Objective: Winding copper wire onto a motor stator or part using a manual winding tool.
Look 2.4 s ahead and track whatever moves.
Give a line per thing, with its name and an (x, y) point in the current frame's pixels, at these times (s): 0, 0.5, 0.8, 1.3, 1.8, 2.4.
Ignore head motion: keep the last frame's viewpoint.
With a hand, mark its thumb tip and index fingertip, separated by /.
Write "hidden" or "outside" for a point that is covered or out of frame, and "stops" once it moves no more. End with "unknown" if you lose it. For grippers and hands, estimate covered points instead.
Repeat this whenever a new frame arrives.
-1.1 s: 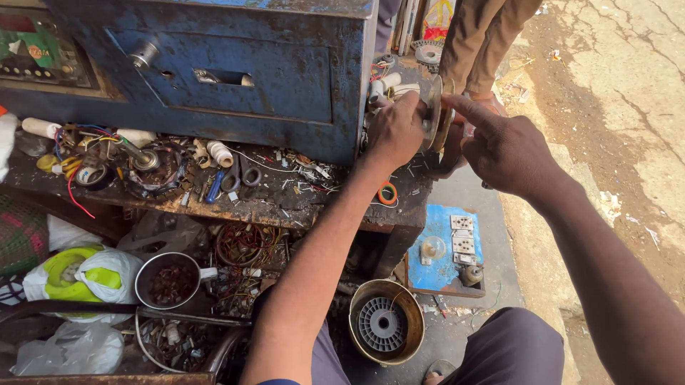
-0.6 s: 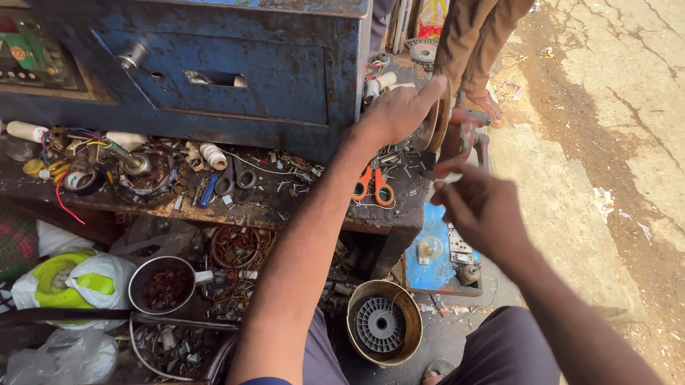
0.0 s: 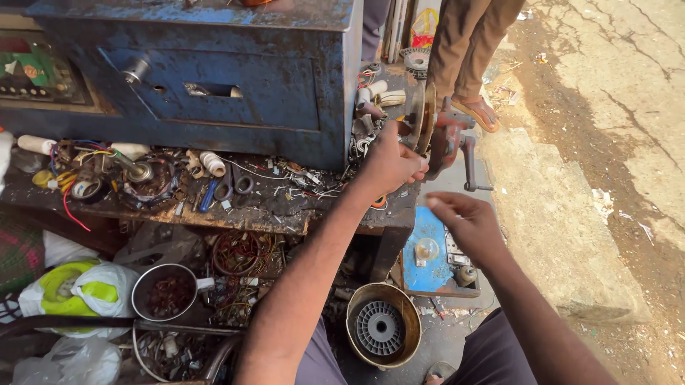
left hand: (425, 162)/(412, 132) (422, 171)/(413, 142) (417, 180)/(410, 161) (418, 193)/(418, 186) (420, 194)/(421, 188) (422, 196)/(424, 190)
right hand: (439, 202)/(434, 197) (484, 183)/(476, 204) (482, 188)/(479, 211) (480, 111)/(474, 118) (464, 191)/(464, 198) (471, 178)/(474, 183)

